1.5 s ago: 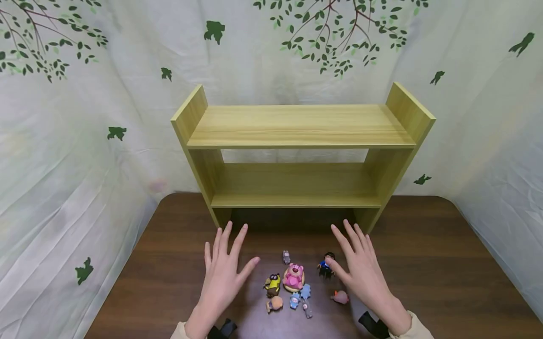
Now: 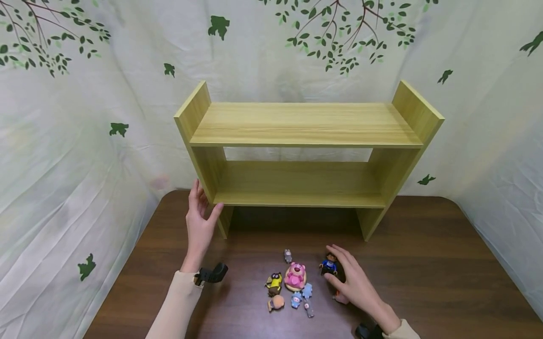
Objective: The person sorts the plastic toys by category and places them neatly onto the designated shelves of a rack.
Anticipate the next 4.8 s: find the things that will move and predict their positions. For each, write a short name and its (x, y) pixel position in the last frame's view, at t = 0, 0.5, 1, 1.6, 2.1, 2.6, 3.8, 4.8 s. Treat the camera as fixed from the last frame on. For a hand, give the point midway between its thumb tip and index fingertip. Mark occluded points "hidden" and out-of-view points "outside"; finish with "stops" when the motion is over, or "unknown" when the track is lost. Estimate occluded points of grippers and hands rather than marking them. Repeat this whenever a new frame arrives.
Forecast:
blue-shirted toy figure with dark cap: (329, 265) (329, 265) (329, 265) (326, 259) (314, 249) (304, 239) (275, 208) (247, 186)
right hand: (317, 259) (318, 261) (318, 262) (316, 257) (306, 246) (297, 237) (267, 205) (239, 179)

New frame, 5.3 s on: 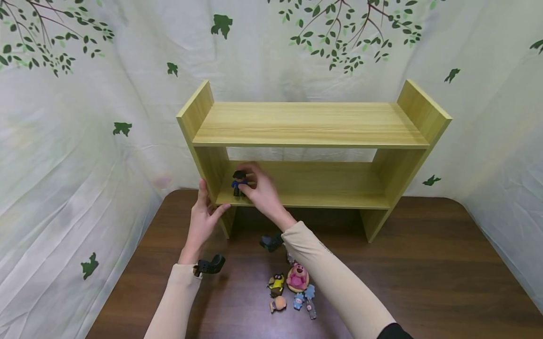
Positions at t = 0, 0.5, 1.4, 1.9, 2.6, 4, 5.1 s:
right hand: (230, 177) (225, 176) (221, 176) (221, 179) (221, 185) (225, 185) (227, 186)

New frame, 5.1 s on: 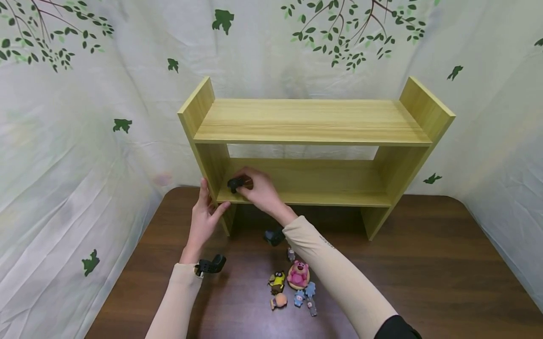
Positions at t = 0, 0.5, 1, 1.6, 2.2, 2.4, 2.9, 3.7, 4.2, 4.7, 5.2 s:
blue-shirted toy figure with dark cap: (236, 184) (227, 192) (225, 193) (223, 194) (228, 185) (231, 182) (233, 181) (228, 250) stops
right hand: (228, 183) (227, 186) (221, 188) (218, 192) (225, 183) (229, 181) (232, 179) (231, 182) (234, 187) (234, 200) (229, 221)

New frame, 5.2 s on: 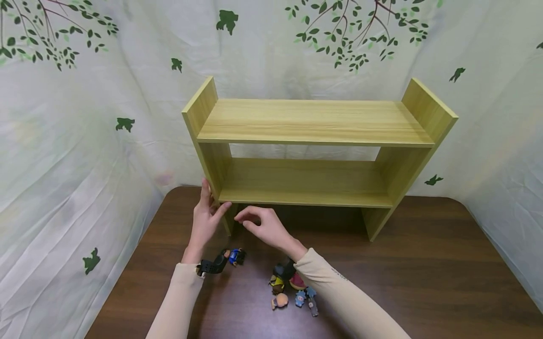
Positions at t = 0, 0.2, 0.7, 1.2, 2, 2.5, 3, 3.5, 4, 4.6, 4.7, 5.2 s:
blue-shirted toy figure with dark cap: (236, 256) (236, 256) (232, 259) (232, 258) (236, 256) (240, 254) (245, 247) (250, 235) (249, 218) (248, 187) (248, 184) (247, 181)
right hand: (231, 221) (230, 229) (223, 250) (223, 256) (231, 251) (234, 246) (238, 240) (241, 231) (242, 212) (240, 183) (239, 181) (240, 178)

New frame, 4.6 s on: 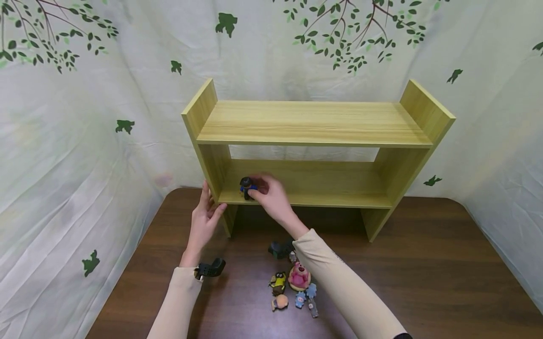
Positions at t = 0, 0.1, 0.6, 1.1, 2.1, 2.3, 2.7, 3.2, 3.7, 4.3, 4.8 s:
right hand: (240, 184) (239, 182) (239, 179) (244, 179) (277, 198) (284, 202) (298, 222) (301, 244) (299, 261) (289, 273) (289, 272)

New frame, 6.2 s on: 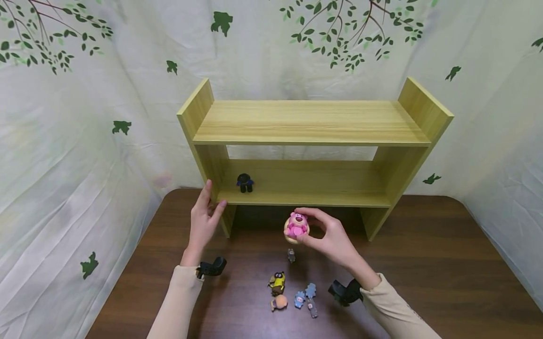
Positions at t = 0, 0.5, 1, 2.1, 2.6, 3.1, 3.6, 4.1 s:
pink bear toy on round base: (296, 227) (293, 214) (288, 202) (282, 186) (276, 183) stops
right hand: (288, 224) (284, 211) (281, 198) (273, 181) (268, 178) (268, 179) (267, 179) (276, 178)

